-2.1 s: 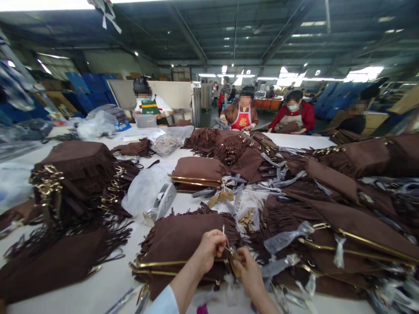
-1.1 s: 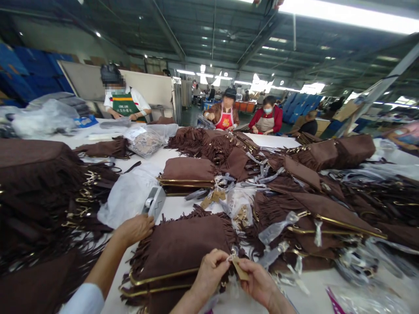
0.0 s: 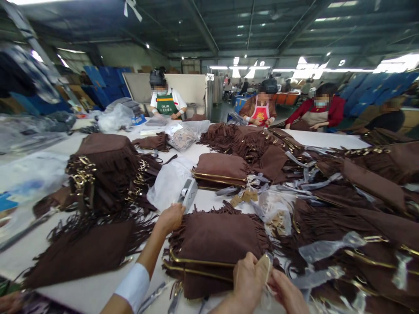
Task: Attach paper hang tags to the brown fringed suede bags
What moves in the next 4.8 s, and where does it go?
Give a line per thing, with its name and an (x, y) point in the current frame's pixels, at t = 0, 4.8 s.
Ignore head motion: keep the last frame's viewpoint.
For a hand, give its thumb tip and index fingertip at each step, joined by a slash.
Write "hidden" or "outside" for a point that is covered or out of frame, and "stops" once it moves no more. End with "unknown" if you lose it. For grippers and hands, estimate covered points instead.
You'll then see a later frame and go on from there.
left hand: (262, 264)/(260, 268) (289, 276)/(285, 291)
right hand: (272, 269)/(264, 269) (295, 286)/(280, 289)

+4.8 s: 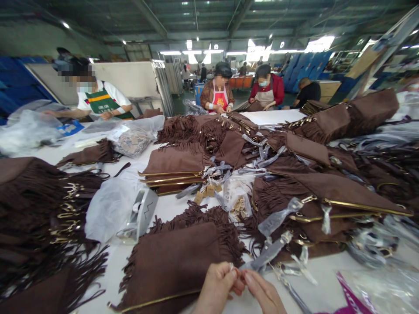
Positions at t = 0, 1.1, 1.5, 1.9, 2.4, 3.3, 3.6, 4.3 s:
left hand: (240, 267)/(241, 280) (211, 268)/(222, 268) (217, 265)/(222, 256) (214, 267)/(218, 258) (210, 277)/(223, 265) (221, 243)/(221, 255) (221, 243)/(219, 255) (227, 258)/(222, 265)
right hand: (246, 276)/(237, 281) (239, 277)/(233, 286) (225, 272)/(220, 284) (223, 267)/(220, 282) (224, 265)/(219, 277) (227, 263)/(221, 261) (225, 259)/(219, 263) (234, 260)/(231, 264)

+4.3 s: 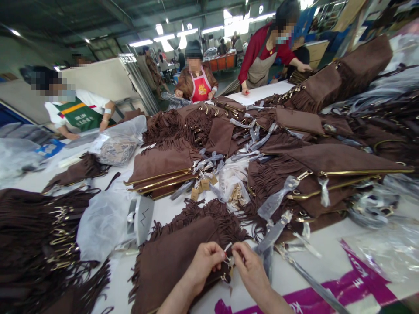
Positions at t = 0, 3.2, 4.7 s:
brown fringed suede bag: (175, 262) (175, 262) (168, 237)
brown paper hang tag: (226, 271) (195, 281) hidden
left hand: (227, 253)/(223, 260) (187, 287)/(195, 264) (134, 236)/(138, 238)
right hand: (235, 253)/(232, 257) (217, 291)/(213, 273) (204, 227)/(179, 226)

